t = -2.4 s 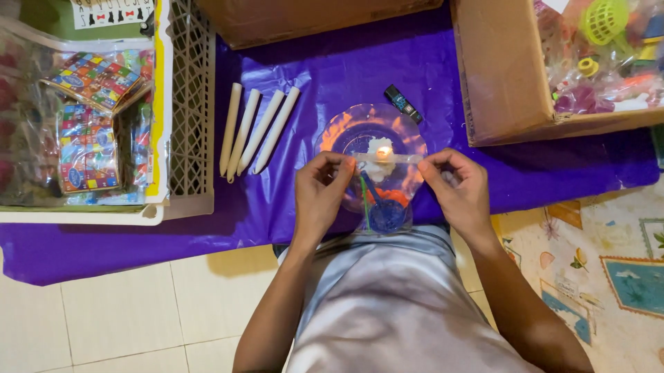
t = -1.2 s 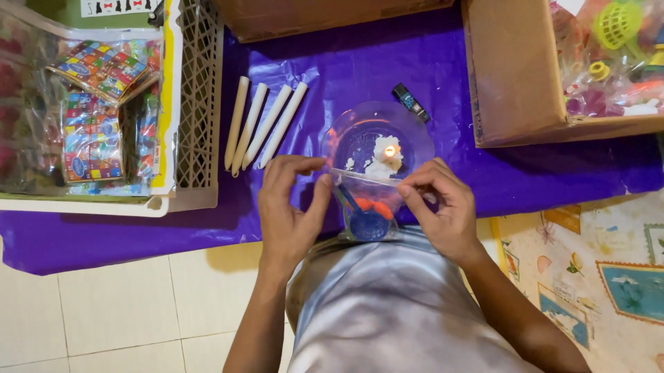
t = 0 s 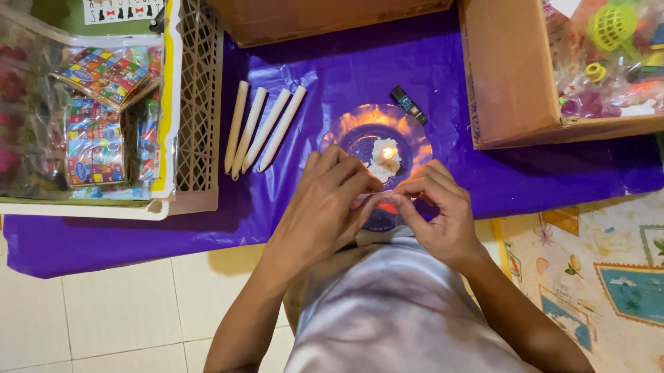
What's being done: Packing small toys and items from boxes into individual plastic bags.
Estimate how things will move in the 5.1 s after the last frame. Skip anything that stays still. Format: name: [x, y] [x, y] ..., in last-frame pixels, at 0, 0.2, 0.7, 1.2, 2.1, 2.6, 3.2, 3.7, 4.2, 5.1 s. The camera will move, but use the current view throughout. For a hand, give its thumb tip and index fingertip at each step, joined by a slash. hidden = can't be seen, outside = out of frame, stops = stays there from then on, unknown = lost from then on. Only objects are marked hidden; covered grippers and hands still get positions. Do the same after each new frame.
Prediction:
clear plastic bag with blue, orange and green toys: [382, 211] [385, 211] [383, 212] [388, 208] [409, 202] [399, 200] [381, 198] [367, 198] [371, 209] [374, 210]
left hand: [381, 197]/[379, 196] [384, 194]/[379, 197] [377, 188]/[373, 176] [353, 183]/[353, 180] [383, 169]/[381, 171] [371, 162]/[369, 163] [351, 159]/[350, 159] [333, 161]/[333, 162] [345, 179]/[344, 178] [354, 183]/[351, 187]
right hand: [389, 192]/[393, 197] [392, 192]/[393, 195] [400, 187]/[402, 194] [421, 179]/[423, 186] [452, 178]/[450, 182] [439, 174]/[438, 179] [414, 167]/[415, 172] [399, 166]/[401, 176] [412, 175]/[411, 173] [386, 182]/[388, 178]

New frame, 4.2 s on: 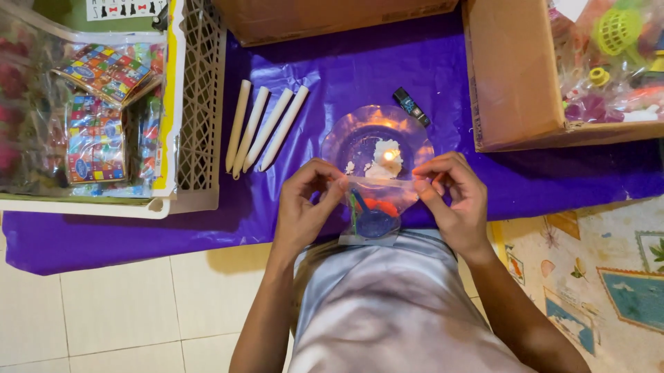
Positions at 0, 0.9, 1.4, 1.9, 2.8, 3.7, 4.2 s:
clear plastic bag with blue, orange and green toys: [375, 210] [378, 212] [380, 215] [383, 219] [392, 212] [400, 211] [412, 204]
left hand: [349, 180]/[348, 179] [358, 184]/[355, 188] [364, 189]/[361, 192] [373, 198]/[372, 200] [367, 185]/[367, 187] [368, 174]/[371, 183] [378, 169]/[380, 177]
right hand: [416, 178]/[415, 175] [390, 184]/[393, 180] [382, 189]/[383, 178] [378, 193]/[379, 188] [431, 182]/[430, 181] [434, 175]/[434, 175] [449, 166]/[448, 166]

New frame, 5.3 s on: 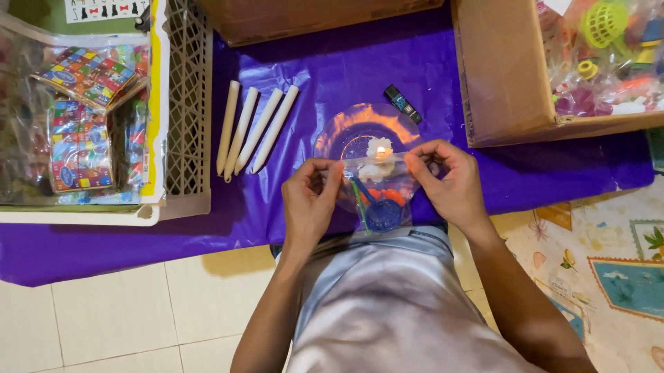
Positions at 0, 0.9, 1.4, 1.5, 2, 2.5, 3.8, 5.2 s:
clear plastic bag with blue, orange and green toys: [380, 197] [366, 209] [382, 214] [382, 215] [383, 215] [382, 215] [379, 210] [398, 207]
left hand: [337, 164]/[339, 169] [318, 186]/[323, 192] [373, 198]/[375, 196] [372, 196]/[375, 198] [375, 201]/[375, 203] [366, 199]/[370, 202] [347, 192]/[344, 191] [380, 169]/[378, 172]
right hand: [406, 157]/[408, 160] [390, 174]/[389, 177] [384, 191]/[386, 194] [384, 194]/[385, 197] [385, 194]/[387, 196] [387, 192]/[388, 196] [399, 175]/[400, 182] [435, 173]/[436, 180]

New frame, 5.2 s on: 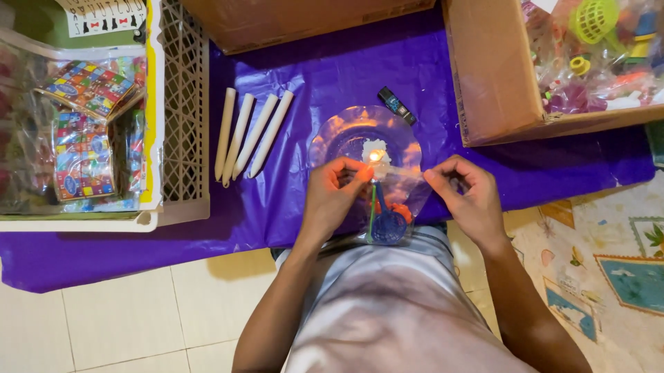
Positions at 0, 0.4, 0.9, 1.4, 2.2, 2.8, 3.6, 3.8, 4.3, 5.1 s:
clear plastic bag with blue, orange and green toys: [392, 207] [400, 210] [398, 208] [399, 205] [390, 216] [383, 221] [400, 213] [402, 209] [390, 208] [368, 212]
left hand: [373, 170]/[371, 172] [379, 173]/[377, 175] [378, 172]/[376, 175] [377, 174]/[376, 177] [317, 187]/[307, 165] [316, 140]/[320, 120] [369, 188]/[370, 194] [372, 181]/[373, 190] [359, 180]/[363, 185] [336, 182]/[340, 184]
right hand: [428, 173]/[430, 179] [433, 179]/[434, 178] [432, 175]/[434, 175] [432, 171]/[434, 174] [415, 179]/[415, 180] [398, 189]/[398, 189] [426, 174]/[426, 178] [430, 172]/[428, 176] [420, 170]/[419, 174] [394, 171]/[394, 177]

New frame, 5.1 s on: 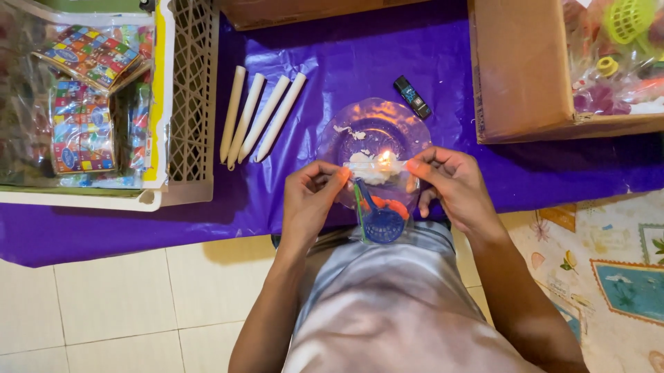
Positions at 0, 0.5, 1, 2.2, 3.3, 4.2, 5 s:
clear plastic bag with blue, orange and green toys: [381, 204] [374, 208] [409, 207] [377, 202] [381, 211] [384, 218] [389, 224]
left hand: [350, 171]/[354, 174] [344, 178]/[347, 179] [391, 174]/[389, 180] [343, 172]/[346, 176] [350, 188]/[355, 187] [358, 195]/[363, 197] [380, 203]/[383, 206]
right hand: [410, 163]/[409, 170] [406, 181]/[405, 183] [445, 180]/[444, 183] [404, 169]/[403, 173] [420, 184]/[420, 170] [395, 200]/[399, 188] [387, 201]/[388, 199]

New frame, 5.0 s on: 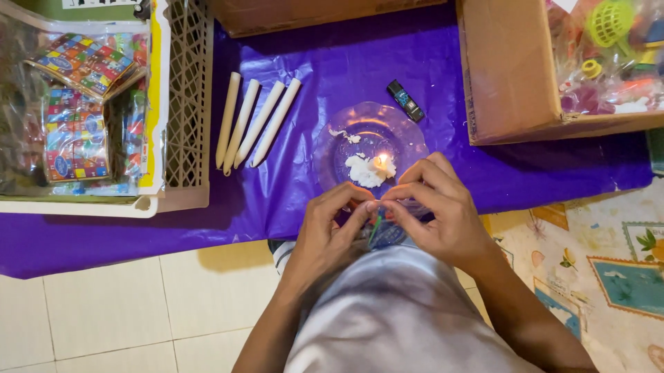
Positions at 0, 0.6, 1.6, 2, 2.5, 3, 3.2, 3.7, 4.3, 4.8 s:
clear plastic bag with blue, orange and green toys: [385, 224] [387, 215] [386, 209] [402, 207] [410, 205] [417, 205] [413, 203] [405, 203] [386, 208] [371, 209]
left hand: [376, 204]/[379, 207] [362, 194]/[364, 191] [359, 185]/[359, 185] [369, 189]/[370, 186] [375, 184]/[375, 185] [383, 179]/[384, 183] [379, 174]/[379, 179] [372, 170]/[372, 173] [349, 173]/[350, 176] [332, 178]/[334, 180]
right hand: [383, 201]/[384, 199] [421, 188]/[419, 186] [408, 176]/[403, 181] [424, 172]/[420, 178] [436, 171]/[433, 175] [444, 173]/[440, 175] [443, 172]/[440, 174] [436, 170]/[434, 174] [413, 171]/[413, 176] [392, 170]/[392, 177]

